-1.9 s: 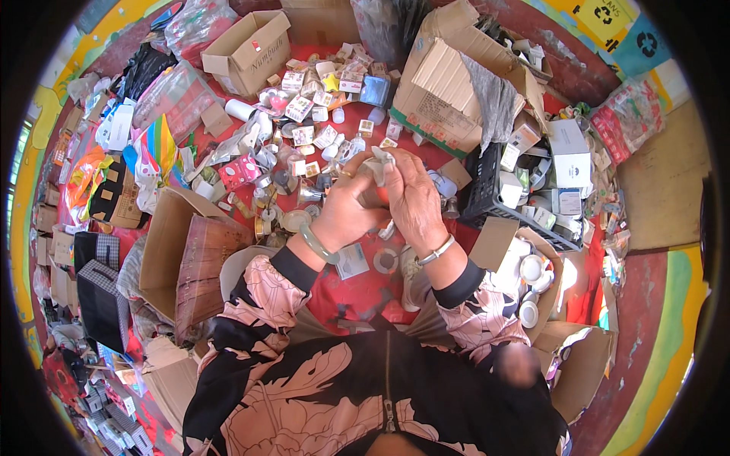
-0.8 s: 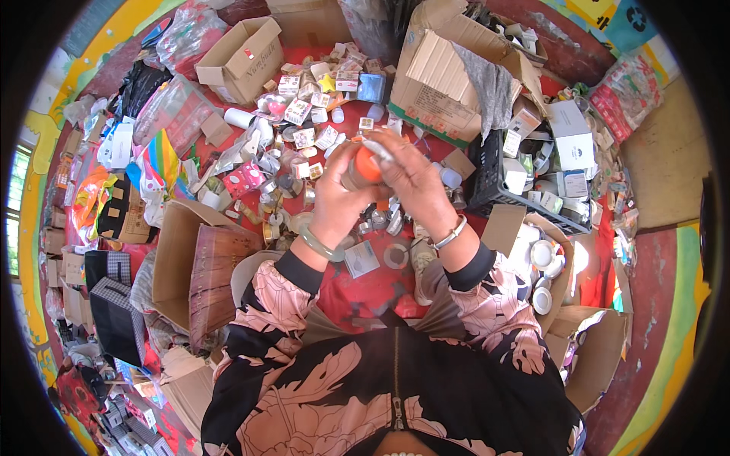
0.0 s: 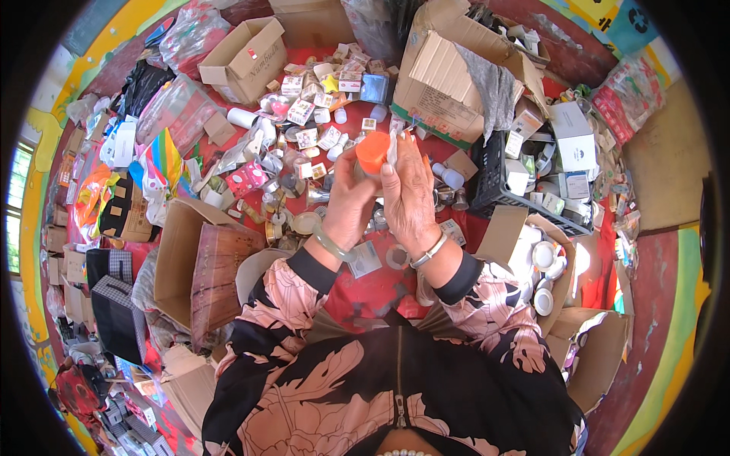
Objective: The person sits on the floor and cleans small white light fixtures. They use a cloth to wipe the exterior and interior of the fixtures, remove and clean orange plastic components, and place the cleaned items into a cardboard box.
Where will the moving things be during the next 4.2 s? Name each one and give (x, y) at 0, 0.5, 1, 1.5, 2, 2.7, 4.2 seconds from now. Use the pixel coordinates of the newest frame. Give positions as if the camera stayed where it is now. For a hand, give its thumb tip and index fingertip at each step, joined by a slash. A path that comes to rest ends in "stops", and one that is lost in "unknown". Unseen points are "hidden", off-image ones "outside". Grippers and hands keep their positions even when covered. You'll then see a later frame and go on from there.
white downlight fixture with orange cap: (373, 157) (360, 156) (373, 170) (388, 207) (375, 180) (381, 169) (355, 153)
small grey-white wiping cloth: (392, 149) (389, 144) (408, 161) (413, 185) (407, 166) (408, 153) (425, 152)
left hand: (379, 172)/(367, 147) (341, 153)/(350, 130) (371, 202)/(351, 134) (382, 239)/(381, 167) (369, 209)/(361, 144) (362, 183)/(362, 137) (326, 160)/(335, 134)
right hand: (385, 165)/(402, 134) (395, 166)/(391, 143) (407, 171)/(407, 144) (411, 190)/(404, 177) (406, 176)/(400, 169) (414, 157)/(410, 143) (434, 151)/(426, 148)

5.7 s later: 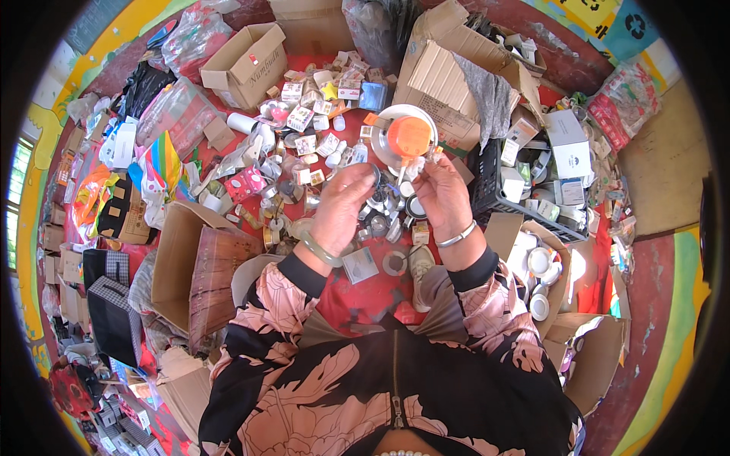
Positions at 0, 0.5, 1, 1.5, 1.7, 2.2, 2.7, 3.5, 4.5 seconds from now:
white downlight fixture with orange cap: (405, 137) (355, 158) (368, 162) (377, 176) (382, 186) (390, 231) (378, 231) (364, 185) (378, 197)
small grey-white wiping cloth: (415, 168) (398, 187) (399, 176) (413, 180) (418, 183) (407, 202) (394, 198) (449, 170) (405, 178)
left hand: (359, 176)/(363, 166) (325, 160)/(337, 150) (336, 162)/(344, 149) (344, 163)/(358, 155) (349, 172)/(362, 169) (374, 208)/(384, 207) (368, 208)/(380, 208) (329, 165)/(342, 160) (351, 182)/(365, 177)
right hand: (425, 162)/(423, 151) (412, 182)/(406, 168) (401, 174)/(395, 160) (403, 192)/(397, 177) (410, 195)/(403, 181) (410, 209)/(399, 201) (395, 208)/(382, 205) (446, 172)/(443, 156) (401, 185)/(395, 173)

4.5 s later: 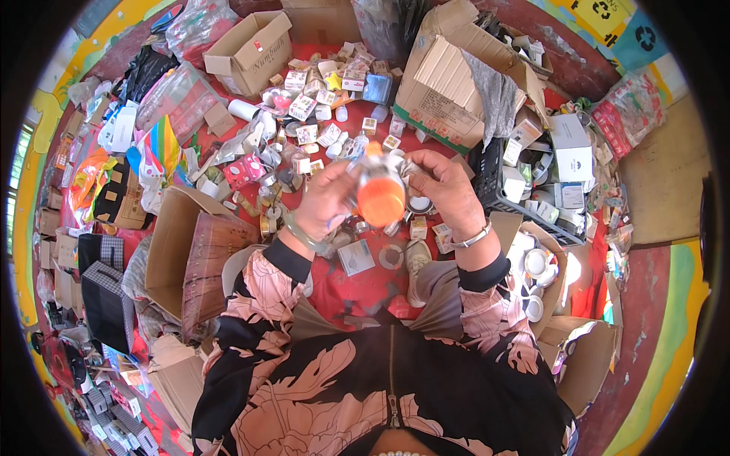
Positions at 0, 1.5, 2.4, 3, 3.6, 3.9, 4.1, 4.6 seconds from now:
white downlight fixture with orange cap: (380, 189) (395, 166) (390, 195) (372, 177) (372, 168) (363, 162) (375, 170) (349, 143)
small grey-white wiping cloth: (408, 171) (426, 156) hidden (463, 145) (451, 139) (428, 150) (412, 150) (391, 165)
left hand: (353, 172)/(368, 168) (358, 165)/(371, 151) (370, 181)/(374, 170) (342, 164)/(353, 161) (342, 159)/(349, 157) (333, 160)/(338, 155) (347, 163)/(353, 158) (333, 154)/(332, 140)
right hand: (404, 178)/(398, 166) (422, 155)/(415, 153) (417, 180)/(415, 178) (468, 144)/(469, 138) (459, 135)/(462, 132) (433, 150)/(436, 138) (416, 151)/(418, 136) (401, 168)/(396, 158)

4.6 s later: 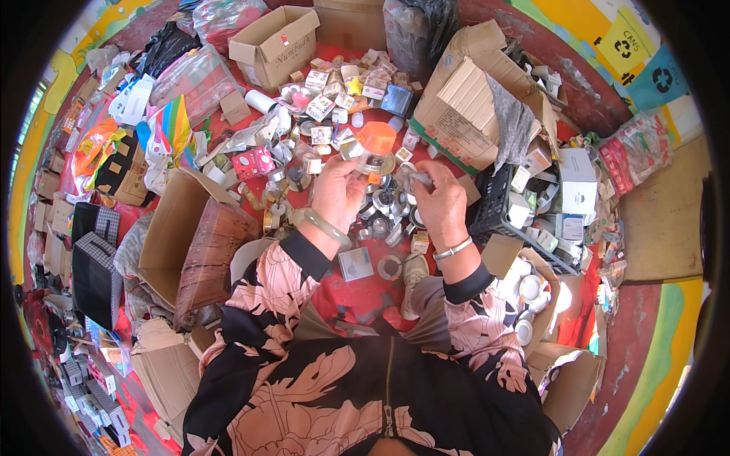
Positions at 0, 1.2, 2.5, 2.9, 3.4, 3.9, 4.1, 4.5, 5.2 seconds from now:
white downlight fixture with orange cap: (372, 150) (378, 155) (376, 153) (403, 182) (405, 195) (357, 146) (368, 153) (377, 152) (394, 168)
small grey-white wiping cloth: (411, 178) (405, 173) (397, 180) (432, 161) (434, 179) (436, 164) (422, 159) (392, 181) (461, 154)
left hand: (355, 159)/(355, 145) (362, 153)/(367, 134) (359, 156)/(358, 133) (376, 169)/(392, 146) (382, 171)/(403, 160) (330, 147)/(342, 135) (340, 151)/(352, 137) (355, 147)/(362, 128) (367, 162)/(376, 140)
right hand: (420, 182)/(416, 171) (407, 185)/(411, 160) (401, 185)/(401, 175) (436, 179)/(435, 168) (433, 183)/(433, 174) (440, 178)/(445, 153) (430, 172)/(433, 154) (393, 185)/(392, 178) (471, 161)/(467, 153)

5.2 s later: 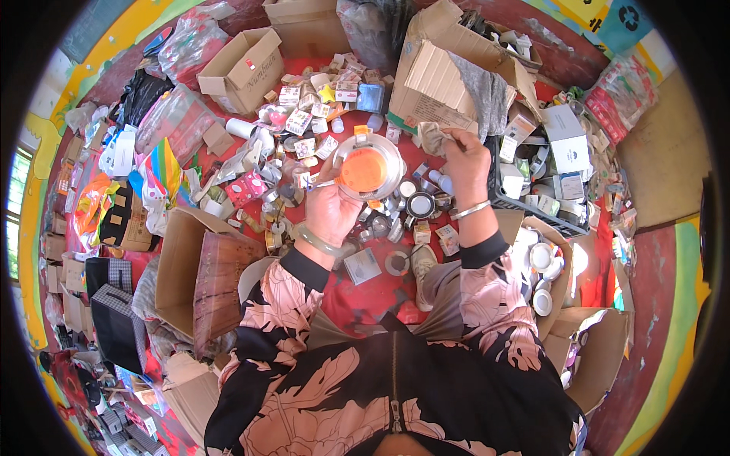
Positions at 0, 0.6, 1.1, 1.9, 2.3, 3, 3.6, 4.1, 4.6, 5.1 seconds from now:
white downlight fixture with orange cap: (367, 168) (373, 174) (370, 173) (375, 161) (351, 172) (350, 175) (350, 167) (358, 178) (361, 170) (346, 175)
small grey-white wiping cloth: (433, 138) (405, 167) (398, 169) (392, 158) (394, 156) (371, 150) (334, 197) (356, 203) (336, 187) (374, 166)
left hand: (339, 168)/(344, 144) (344, 162)/(356, 145) (340, 163)/(355, 148) (326, 159)/(370, 151) (321, 162)/(343, 150) (325, 164)/(340, 150) (330, 164)/(340, 147) (326, 157)/(350, 152) (331, 163)/(347, 154) (312, 163)/(336, 151)
right hand: (444, 142)/(439, 135) (402, 168)/(396, 155) (406, 174)/(399, 164) (400, 180)/(392, 162) (396, 184)/(396, 156) (379, 199)/(362, 172) (359, 216)/(342, 198) (377, 203)/(369, 191) (355, 208)/(340, 200) (393, 177)/(383, 166)

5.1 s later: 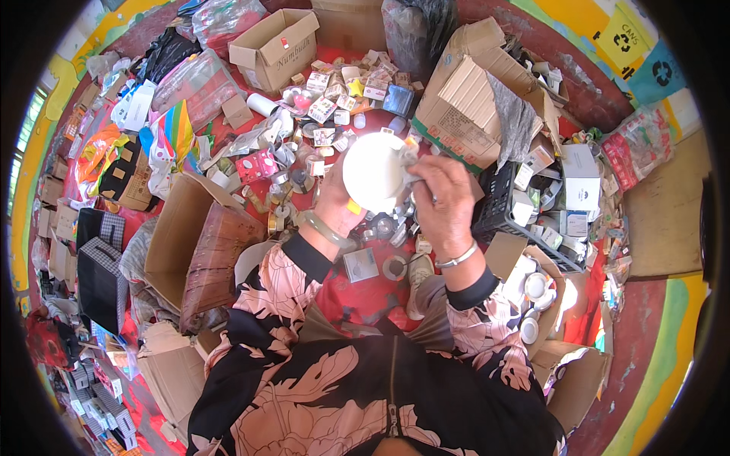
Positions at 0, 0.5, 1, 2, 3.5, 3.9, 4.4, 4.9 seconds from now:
white downlight fixture with orange cap: (376, 171) (405, 195) (377, 166) (404, 187) (398, 247) (389, 314) (414, 316) (440, 270)
small grey-white wiping cloth: (408, 169) (431, 157) (369, 204) (466, 165) (487, 230) (441, 301) (449, 320) (430, 317)
left hand: (346, 152)/(371, 146) (385, 164)/(404, 163) (356, 155)/(373, 149) (394, 182)/(399, 158) (399, 257)/(386, 224) (394, 327)/(401, 328) (412, 349)/(434, 358) (378, 325)/(384, 271)
right hand: (425, 183)/(419, 171) (429, 177)/(428, 160) (398, 212)/(386, 205) (476, 167)/(476, 156) (498, 220)/(496, 216) (453, 306)/(452, 286) (449, 306)/(454, 290) (467, 282)/(465, 273)

